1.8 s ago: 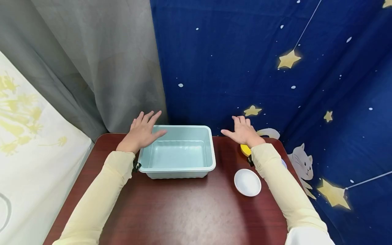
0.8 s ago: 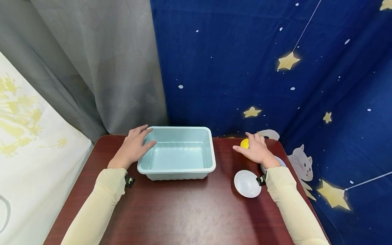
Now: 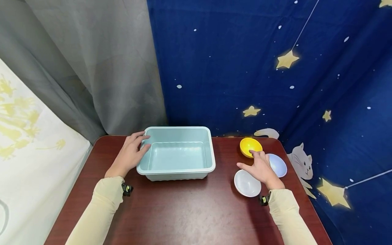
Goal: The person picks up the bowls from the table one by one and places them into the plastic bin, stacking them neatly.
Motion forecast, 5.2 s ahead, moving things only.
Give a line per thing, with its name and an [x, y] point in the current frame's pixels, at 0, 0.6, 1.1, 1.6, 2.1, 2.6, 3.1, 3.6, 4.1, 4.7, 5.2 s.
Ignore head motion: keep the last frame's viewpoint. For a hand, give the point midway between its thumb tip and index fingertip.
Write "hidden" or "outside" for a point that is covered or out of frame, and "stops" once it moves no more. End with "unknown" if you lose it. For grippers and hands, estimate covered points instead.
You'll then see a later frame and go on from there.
white bowl: [247, 183] [247, 183] [247, 183] [246, 182] [245, 182] [246, 179] [246, 172] [245, 162] [240, 154] [233, 144] [224, 138]
left hand: [146, 141] [145, 143] [143, 143] [143, 143] [142, 143] [142, 144] [142, 143] [142, 145] [139, 146] stops
right hand: [241, 158] [243, 168] [240, 176] [239, 179] [239, 180] [240, 177] [239, 170] [239, 160] [233, 152] [225, 143] [217, 138]

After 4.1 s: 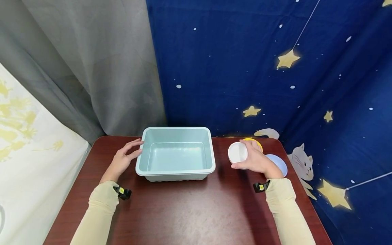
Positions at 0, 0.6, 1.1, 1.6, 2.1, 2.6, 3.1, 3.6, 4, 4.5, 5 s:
white bowl: [240, 154] [233, 144] [224, 139] [216, 135] [209, 135] [200, 138] [193, 142] [187, 146] [184, 149] [182, 152] [181, 154]
left hand: [138, 146] [137, 147] [138, 147] [143, 146] [147, 147] stops
right hand: [233, 153] [225, 143] [217, 138] [209, 135] [202, 135] [194, 139] [187, 142] [181, 147] [178, 150] [176, 153] [175, 155]

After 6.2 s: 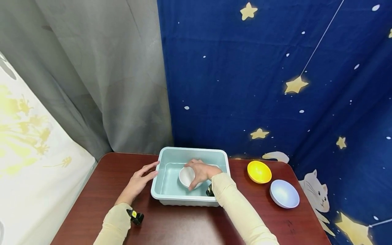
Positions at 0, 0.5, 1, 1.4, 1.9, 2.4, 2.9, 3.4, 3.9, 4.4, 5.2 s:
right hand: [183, 178] [183, 178] [185, 180] [186, 180] [185, 175] [187, 169] [194, 160] [210, 156] [226, 150] [245, 152] [270, 167]

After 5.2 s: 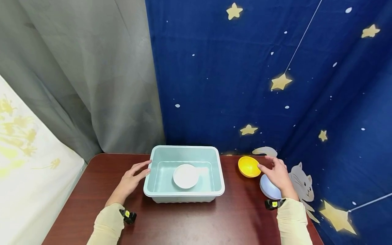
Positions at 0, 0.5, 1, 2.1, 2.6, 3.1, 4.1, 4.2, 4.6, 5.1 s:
lavender-blue bowl: [272, 186] [272, 186] [272, 186] [272, 185] [273, 184] [272, 178] [259, 161] [258, 159] [251, 155] [233, 152]
right hand: [260, 161] [266, 167] [269, 175] [267, 181] [268, 180] [268, 173] [253, 157] [251, 155] [243, 151] [226, 149]

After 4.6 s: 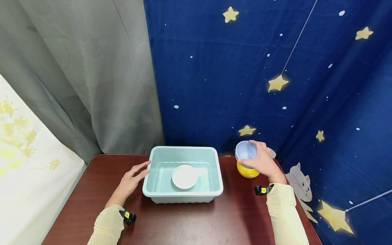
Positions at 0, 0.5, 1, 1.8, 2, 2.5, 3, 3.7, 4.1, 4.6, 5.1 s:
lavender-blue bowl: [247, 154] [231, 151] [222, 150] [205, 149] [201, 151] [191, 158] [187, 160] [183, 165] [180, 167] [180, 169] [181, 171]
right hand: [241, 151] [224, 149] [216, 148] [199, 149] [195, 151] [185, 157] [181, 160] [177, 165] [175, 168] [174, 171] [175, 172]

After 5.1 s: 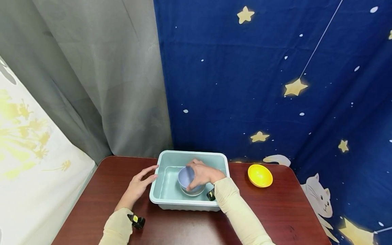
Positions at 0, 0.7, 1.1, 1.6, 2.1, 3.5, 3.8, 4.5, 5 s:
right hand: [183, 178] [185, 180] [184, 181] [185, 181] [185, 178] [207, 156] [220, 149] [242, 150] [249, 159]

